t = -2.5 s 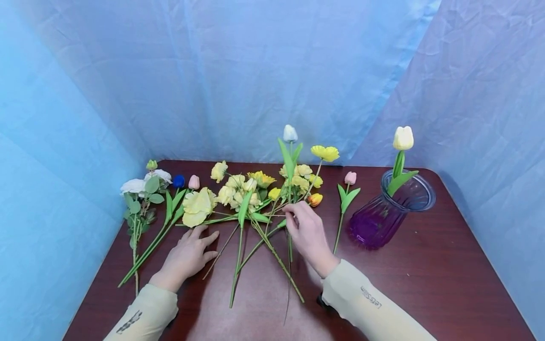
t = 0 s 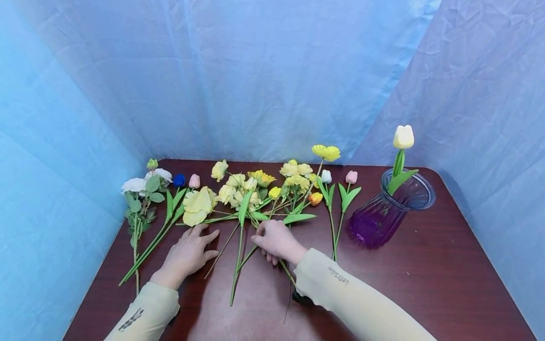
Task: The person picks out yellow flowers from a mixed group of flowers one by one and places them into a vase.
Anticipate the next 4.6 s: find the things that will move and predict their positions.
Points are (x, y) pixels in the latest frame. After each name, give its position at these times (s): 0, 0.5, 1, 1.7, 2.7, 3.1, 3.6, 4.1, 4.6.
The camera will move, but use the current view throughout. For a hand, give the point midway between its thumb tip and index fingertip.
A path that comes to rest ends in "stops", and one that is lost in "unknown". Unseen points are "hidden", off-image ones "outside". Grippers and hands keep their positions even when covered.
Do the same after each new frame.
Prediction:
pale yellow tulip: (242, 229) (243, 228) (254, 218) (273, 184) (337, 159) (381, 156) (396, 179) (390, 182) (390, 182)
right hand: (256, 240) (243, 248) (255, 238) (304, 202) (365, 178) (388, 181) (397, 187) (373, 189) (297, 221)

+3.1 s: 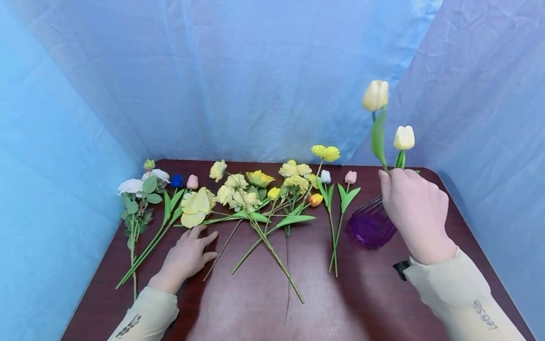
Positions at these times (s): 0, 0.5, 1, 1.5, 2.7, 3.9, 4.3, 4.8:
pale yellow tulip: (382, 156) (397, 180) (392, 183) stops
pale yellow rose spray: (250, 215) (250, 215) (250, 215) (250, 215) (250, 214) (264, 183) (264, 181) (259, 176)
bright yellow poppy branch: (300, 202) (300, 202) (300, 202) (300, 202) (300, 202) (283, 187) stops
orange tulip: (281, 224) (281, 224) (281, 224) (281, 224) (281, 224) (290, 206) (297, 205) (302, 204)
yellow carnation: (292, 194) (292, 194) (292, 194) (292, 194) (292, 194) (297, 181) (299, 181) (303, 182)
right hand: (389, 183) (398, 188) (374, 191) (297, 223) (271, 239) (286, 217) stops

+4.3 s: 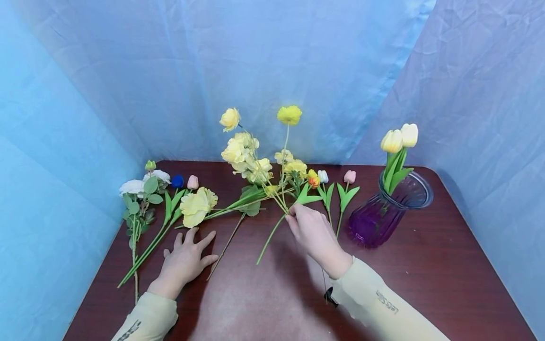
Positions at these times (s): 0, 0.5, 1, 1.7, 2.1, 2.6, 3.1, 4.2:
pale yellow rose spray: (263, 181) (258, 176) (254, 171) (248, 161) (249, 163) (253, 165) (253, 167) (268, 157)
large pale yellow flower: (201, 207) (201, 207) (201, 207) (201, 207) (201, 207) (201, 207) (194, 212) (183, 221)
orange tulip: (295, 204) (300, 202) (318, 206) (329, 213) (329, 213) (329, 213) (329, 213) hidden
yellow carnation: (296, 180) (300, 181) (308, 183) (309, 184) (308, 186) (307, 188) (307, 191) (339, 188)
right hand: (290, 216) (288, 216) (289, 217) (292, 212) (291, 213) (294, 217) (294, 220) (312, 209)

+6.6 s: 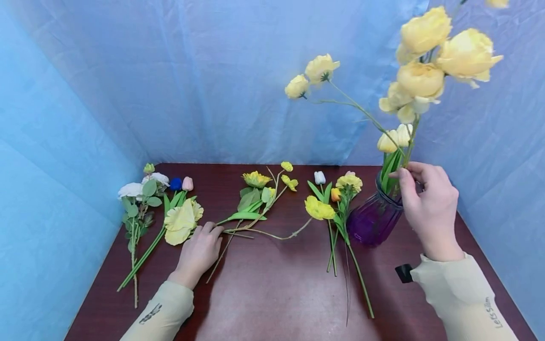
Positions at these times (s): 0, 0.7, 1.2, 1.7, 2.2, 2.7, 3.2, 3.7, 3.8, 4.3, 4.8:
pale yellow rose spray: (413, 118) (456, 134) (460, 138) (438, 148) stops
large pale yellow flower: (185, 221) (185, 221) (185, 221) (185, 221) (183, 226) (186, 221) (201, 204) (189, 184) (190, 183) (226, 156) (284, 123)
left hand: (225, 232) (225, 232) (225, 232) (225, 233) (224, 233) (222, 221) (223, 210) (220, 203) (225, 203) (265, 182) (324, 155)
right hand: (404, 167) (435, 168) (436, 168) (437, 177) (405, 196) (392, 205) stops

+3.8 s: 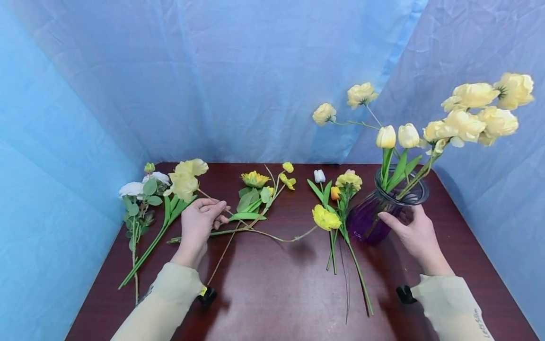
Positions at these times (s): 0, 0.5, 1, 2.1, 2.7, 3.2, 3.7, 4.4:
bright yellow poppy branch: (259, 220) (259, 220) (259, 220) (259, 220) (259, 220) (259, 220) (258, 220) (270, 188)
large pale yellow flower: (190, 182) (224, 155) (279, 121) (380, 150) stops
left hand: (224, 202) (264, 180) (322, 154) (375, 189) (306, 186) (235, 211) (231, 227) (241, 217)

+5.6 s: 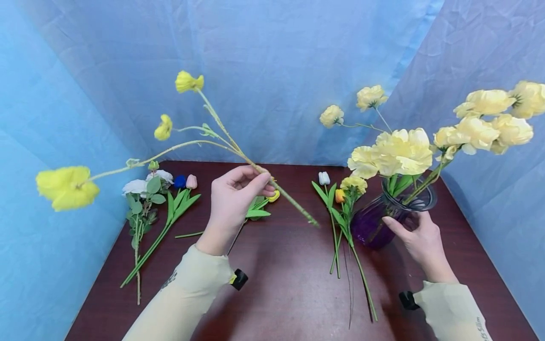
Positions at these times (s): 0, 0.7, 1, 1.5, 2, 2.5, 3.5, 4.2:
bright yellow poppy branch: (230, 149) (307, 118) (342, 121) (394, 130) (413, 148) (412, 156) (409, 160) (409, 160)
left hand: (271, 176) (347, 146) (374, 148) (401, 160) (407, 174) (407, 177) (286, 193) (234, 219)

